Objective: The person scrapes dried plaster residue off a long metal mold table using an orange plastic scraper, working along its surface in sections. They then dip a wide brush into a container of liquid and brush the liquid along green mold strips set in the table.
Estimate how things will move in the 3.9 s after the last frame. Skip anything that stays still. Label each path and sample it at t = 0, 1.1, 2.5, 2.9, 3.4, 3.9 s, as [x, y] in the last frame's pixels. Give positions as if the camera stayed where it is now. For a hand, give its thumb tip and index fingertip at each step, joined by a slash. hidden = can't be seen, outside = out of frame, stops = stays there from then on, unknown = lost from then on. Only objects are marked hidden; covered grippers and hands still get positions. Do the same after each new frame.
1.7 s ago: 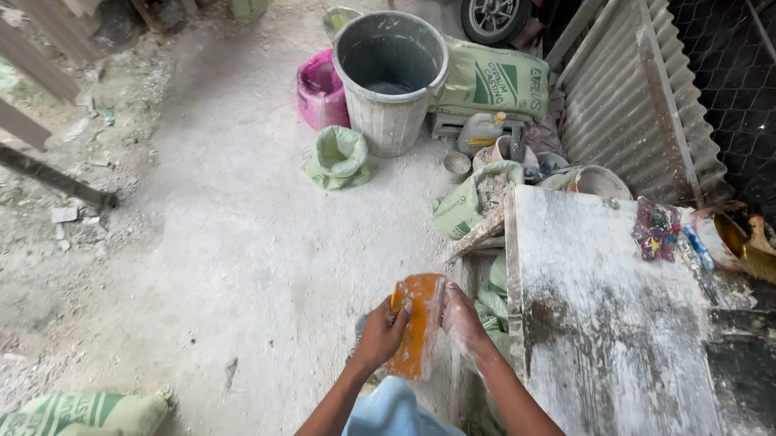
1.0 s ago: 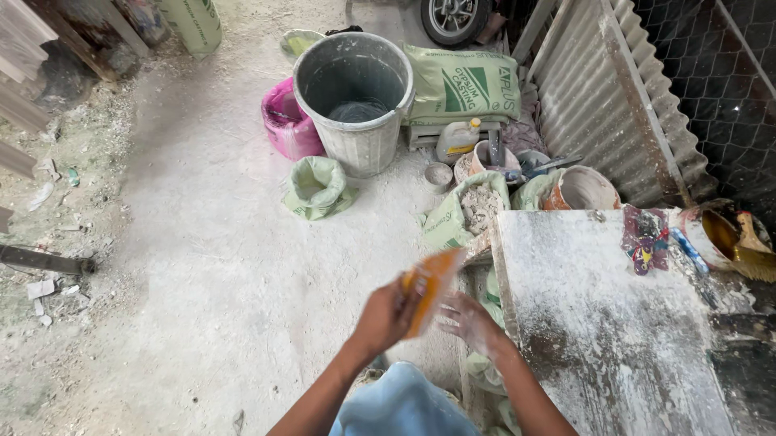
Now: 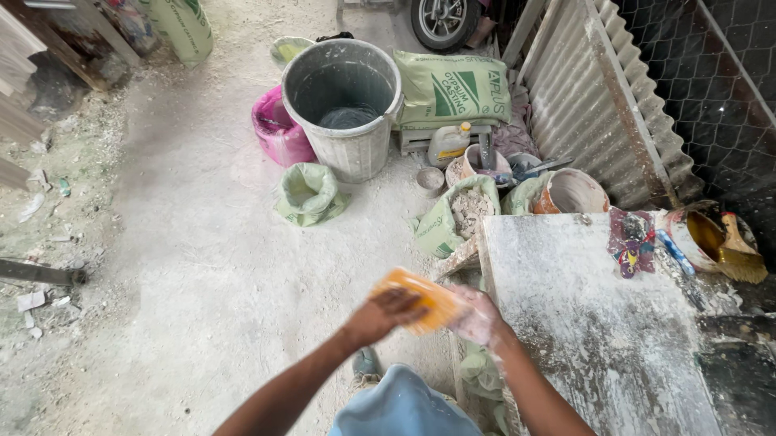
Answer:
orange plastic scraper: [421, 300] [430, 315] [595, 241] [593, 253] [618, 234] [609, 237]
left hand: [400, 310]/[428, 304] [421, 302]/[411, 293] [604, 226]/[605, 217] [608, 233]/[598, 237] [619, 243]/[610, 241] [647, 411]/[660, 408]
right hand: [452, 280]/[427, 285] [494, 311]/[483, 305] outside/[601, 430] [597, 424]/[590, 414] [595, 427]/[588, 417] outside/[615, 411]

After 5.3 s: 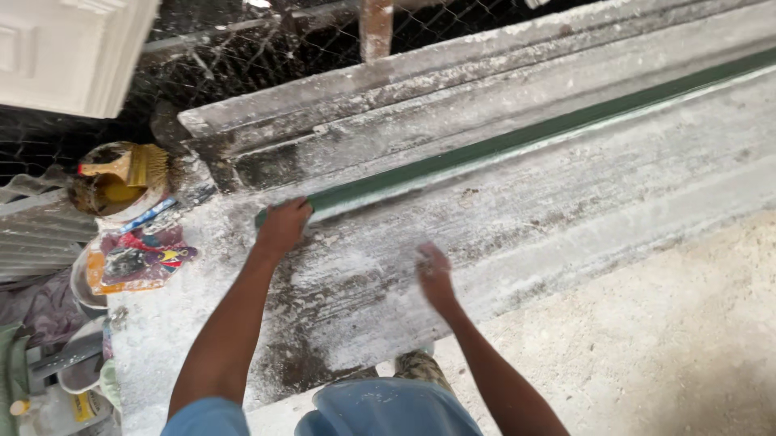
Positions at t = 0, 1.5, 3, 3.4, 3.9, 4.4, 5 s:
dark green mold strip: [515, 139] [562, 266] [350, 373] stops
left hand: [306, 219]/[313, 208] [329, 363]/[327, 358] [317, 332]/[284, 319] [285, 424]/[247, 427] outside/[279, 429] [320, 430]/outside [378, 301]/[350, 301]
right hand: [411, 254]/[413, 236] [546, 266]/[525, 262] [321, 310]/[295, 325] [286, 374]/[257, 382] [290, 401]/[278, 412] [327, 244]/[316, 228] [427, 95]/[438, 88]

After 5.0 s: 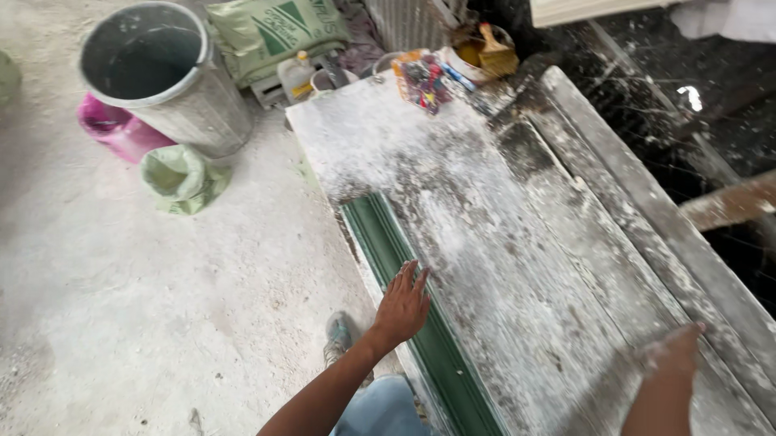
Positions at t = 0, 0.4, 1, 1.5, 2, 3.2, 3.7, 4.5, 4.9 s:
dark green mold strip: [427, 325] [427, 325] [427, 325] [427, 325] [427, 325] [427, 325] [427, 325] [427, 325] [400, 287]
olive green mold strip: [630, 285] [663, 326] [637, 391] outside outside [565, 416] [490, 287] [481, 265] [474, 256]
left hand: [427, 297]/[423, 268] [465, 294]/[467, 264] [553, 263]/[544, 269] [472, 303]/[473, 306] [470, 263]/[467, 264] [472, 296]/[469, 307] [416, 238]/[422, 240] [344, 296]/[342, 288] [299, 302]/[301, 296]
right hand: [681, 327]/[697, 341] [688, 319]/[688, 333] [641, 387]/[633, 372] outside outside outside [519, 294]/[536, 285] [477, 275]/[512, 264] [423, 273]/[442, 251]

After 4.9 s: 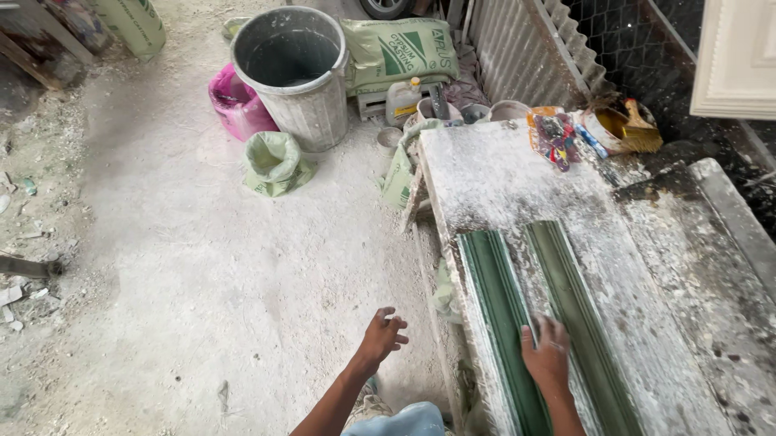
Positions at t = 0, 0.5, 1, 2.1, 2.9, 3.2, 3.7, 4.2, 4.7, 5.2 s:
dark green mold strip: [507, 333] [513, 334] [501, 322] outside stops
olive green mold strip: [582, 327] [582, 327] [582, 327] [562, 288] [676, 426] outside outside outside outside [678, 311]
left hand: [398, 316]/[394, 310] [379, 312]/[377, 306] [420, 280]/[416, 273] [473, 219]/[469, 216] [569, 232]/[577, 215] [623, 283]/[643, 270] [557, 277]/[553, 264] [557, 263]/[538, 248] [556, 264]/[524, 253] [547, 238]/[551, 240]
right hand: [524, 324]/[545, 308] [482, 325]/[530, 305] [503, 309]/[532, 294] [552, 279]/[579, 271] [617, 327]/[605, 329] [608, 367]/[592, 359] outside outside outside [552, 261]/[548, 267]

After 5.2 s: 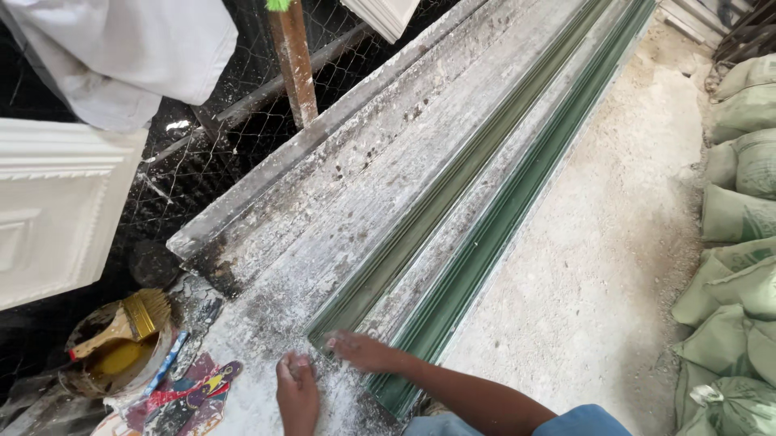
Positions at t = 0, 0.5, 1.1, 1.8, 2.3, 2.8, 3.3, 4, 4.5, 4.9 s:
wide wooden-handled brush: [124, 325] [124, 325] [124, 325] [111, 325] [110, 337] [57, 367] [38, 380] [31, 378] [91, 344] [57, 374]
left hand: [302, 360]/[292, 352] [272, 393]/[283, 367] [209, 376]/[218, 367] [98, 312]/[104, 314] [125, 335]/[111, 328] [72, 356]/[63, 352] [58, 374]/[45, 369] [34, 371]/[18, 370] [93, 327]/[81, 327] [72, 355]/[65, 350]
right hand: [336, 343]/[327, 337] [264, 396]/[247, 367] [330, 352]/[329, 344] [318, 366]/[318, 367] [309, 371]/[309, 371] [310, 368]/[311, 367] [309, 359]/[307, 360] [311, 356]/[308, 356] [321, 353]/[318, 353] [315, 351]/[313, 352]

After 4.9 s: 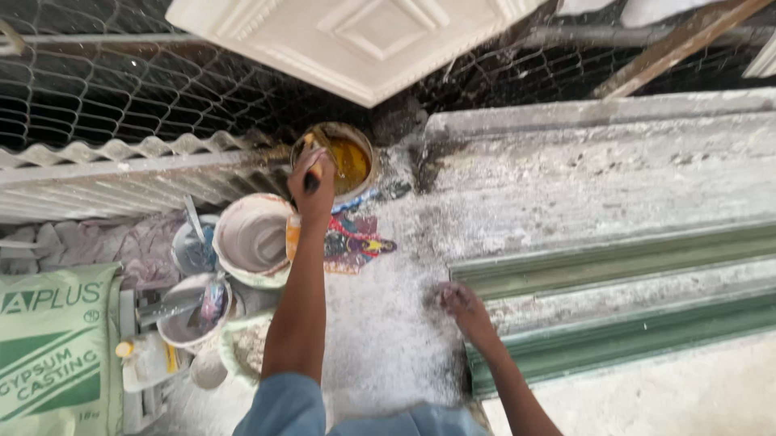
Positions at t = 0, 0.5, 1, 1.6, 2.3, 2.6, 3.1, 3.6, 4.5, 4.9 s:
wide wooden-handled brush: [313, 160] [313, 162] [309, 175] [519, 318] [765, 392] outside outside outside outside outside
left hand: [328, 154]/[325, 147] [327, 154]/[321, 146] [306, 174]/[304, 159] [512, 310]/[520, 297] [736, 405]/[761, 402] outside outside outside outside outside
right hand: [448, 289]/[441, 286] [439, 293]/[433, 289] [469, 304]/[462, 297] [560, 361]/[550, 351] [671, 425]/[656, 410] outside/[740, 423] outside outside outside outside

